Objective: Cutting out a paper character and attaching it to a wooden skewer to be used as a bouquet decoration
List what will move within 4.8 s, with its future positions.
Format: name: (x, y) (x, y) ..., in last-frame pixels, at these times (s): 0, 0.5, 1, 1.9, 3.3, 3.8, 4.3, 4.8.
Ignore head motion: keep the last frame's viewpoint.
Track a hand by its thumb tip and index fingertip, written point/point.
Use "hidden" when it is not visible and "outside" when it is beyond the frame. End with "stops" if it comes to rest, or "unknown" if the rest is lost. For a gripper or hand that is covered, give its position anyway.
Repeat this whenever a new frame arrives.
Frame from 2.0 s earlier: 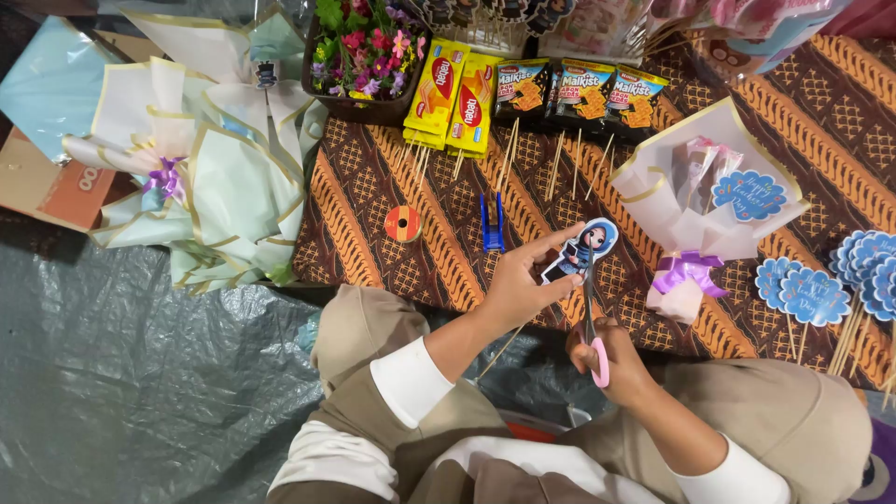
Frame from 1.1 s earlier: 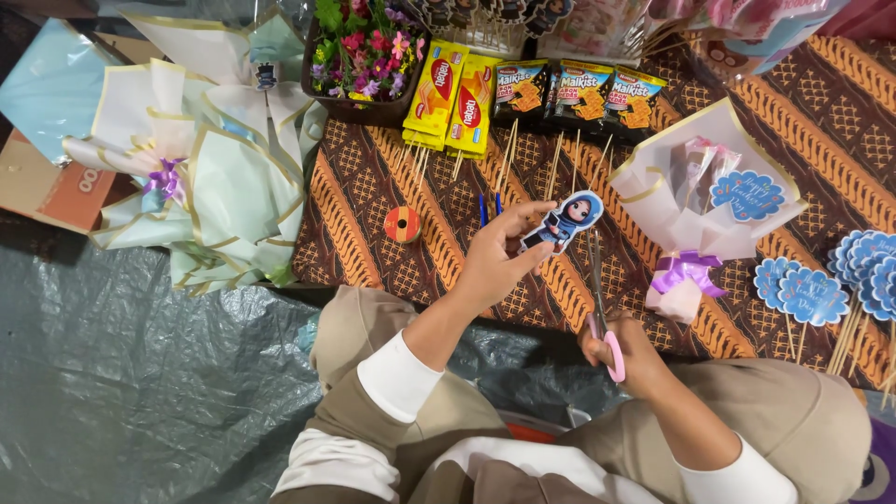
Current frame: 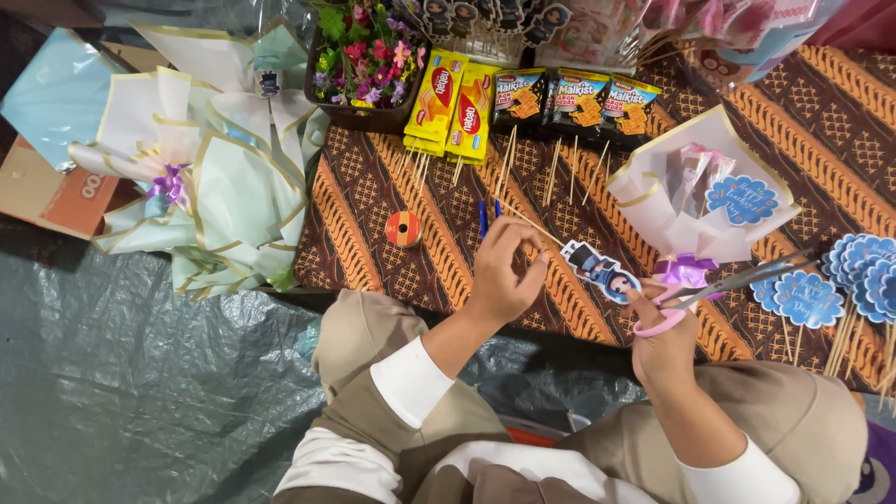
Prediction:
paper character cutout on wooden skewer: (599, 272) (587, 278) (508, 190) (561, 273) (561, 283) stops
pink-handled scissors: (703, 293) (693, 292) (582, 323) (577, 331) stops
left hand: (542, 251)/(547, 246) (552, 257)/(556, 243) (467, 191)/(464, 178) (536, 244)/(536, 230) (534, 248)/(536, 239) stops
right hand: (631, 292)/(639, 293) (617, 297)/(620, 305) (586, 366)/(585, 379) (597, 358)/(598, 392) (597, 363)/(603, 393) stops

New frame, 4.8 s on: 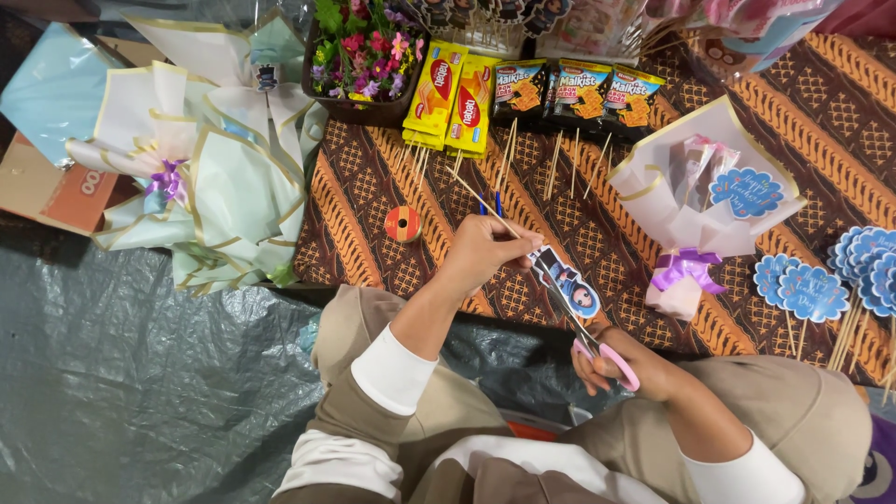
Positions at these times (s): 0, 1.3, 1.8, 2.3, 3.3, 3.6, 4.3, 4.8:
paper character cutout on wooden skewer: (566, 281) (565, 286) (565, 286) (566, 289) (564, 291) (564, 291) (567, 288) (569, 256)
right hand: (598, 363)/(610, 391) (583, 379)/(616, 383) (586, 378)/(618, 378) (584, 383)/(617, 380) (582, 387)/(618, 382) (581, 385)/(616, 382) (582, 382)/(620, 378) (588, 383)/(611, 373)

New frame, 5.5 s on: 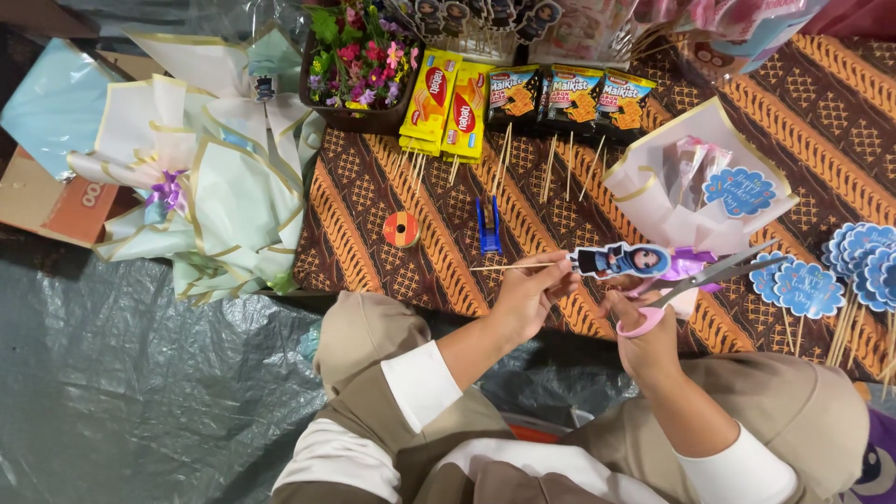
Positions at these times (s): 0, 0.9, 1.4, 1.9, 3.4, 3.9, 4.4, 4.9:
paper character cutout on wooden skewer: (619, 260) (591, 291) (589, 298) (587, 299) (554, 250) (560, 256) stops
pink-handled scissors: (686, 284) (676, 286) (683, 281) (681, 284) (587, 317) stops
left hand: (565, 268)/(566, 257) (587, 293)/(587, 255) (591, 313)/(591, 302) (590, 313)/(589, 298) (564, 259)/(558, 233) (567, 269)/(554, 225) (568, 274)/(556, 231) (573, 272)/(557, 232)
right hand: (604, 295)/(604, 308) (593, 309)/(609, 303) (602, 311)/(605, 313) (607, 310)/(608, 308) (577, 353)/(584, 368) (576, 355)/(591, 367) (577, 350)/(587, 368) (582, 343)/(590, 366)

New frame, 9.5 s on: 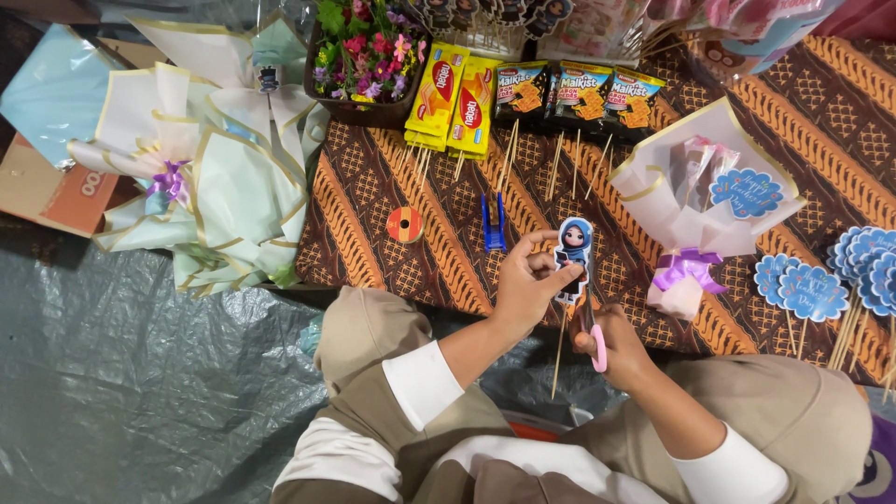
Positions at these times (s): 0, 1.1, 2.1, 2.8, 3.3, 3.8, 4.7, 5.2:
pink-handled scissors: (588, 311) (618, 299) (590, 314) stops
right hand: (571, 336)/(586, 355) (623, 335)/(589, 351) (579, 344)/(586, 356) stops

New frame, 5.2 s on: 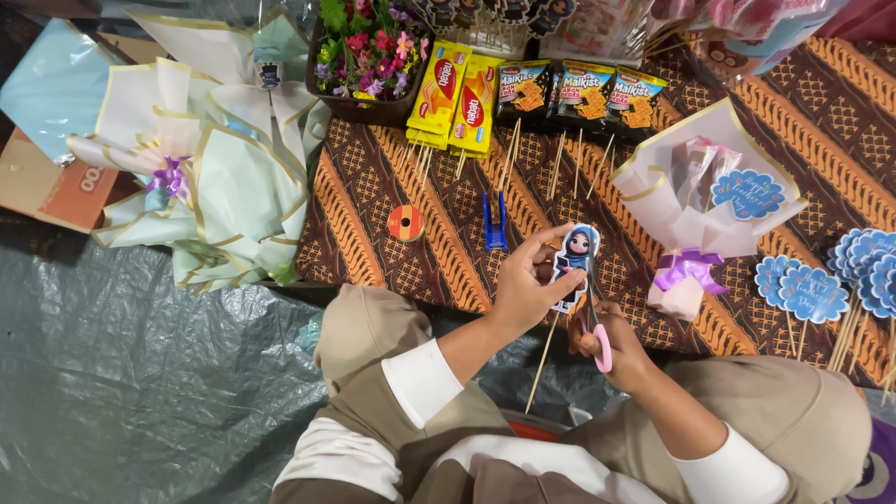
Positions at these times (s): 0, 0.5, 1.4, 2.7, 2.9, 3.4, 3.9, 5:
paper character cutout on wooden skewer: (574, 267) (573, 266) (573, 266) (591, 295) (604, 290) (635, 279) (630, 267) (546, 212)
pink-handled scissors: (591, 311) (590, 311) (590, 311) (710, 289) (725, 290) (749, 309) (748, 304) (590, 311)
left hand: (585, 274)/(572, 223) (585, 273)/(572, 222) (585, 273)/(572, 223) (595, 297)/(609, 256) (583, 269)/(601, 245) (587, 302)/(606, 250) (593, 277)/(608, 243) (502, 208)/(519, 191)
right hand: (583, 342)/(585, 356) (581, 340)/(585, 355) (579, 339)/(585, 356) (625, 288)/(627, 303) (639, 294)/(640, 304) (671, 284)/(672, 293) (661, 286)/(670, 296) (594, 348)/(599, 377)

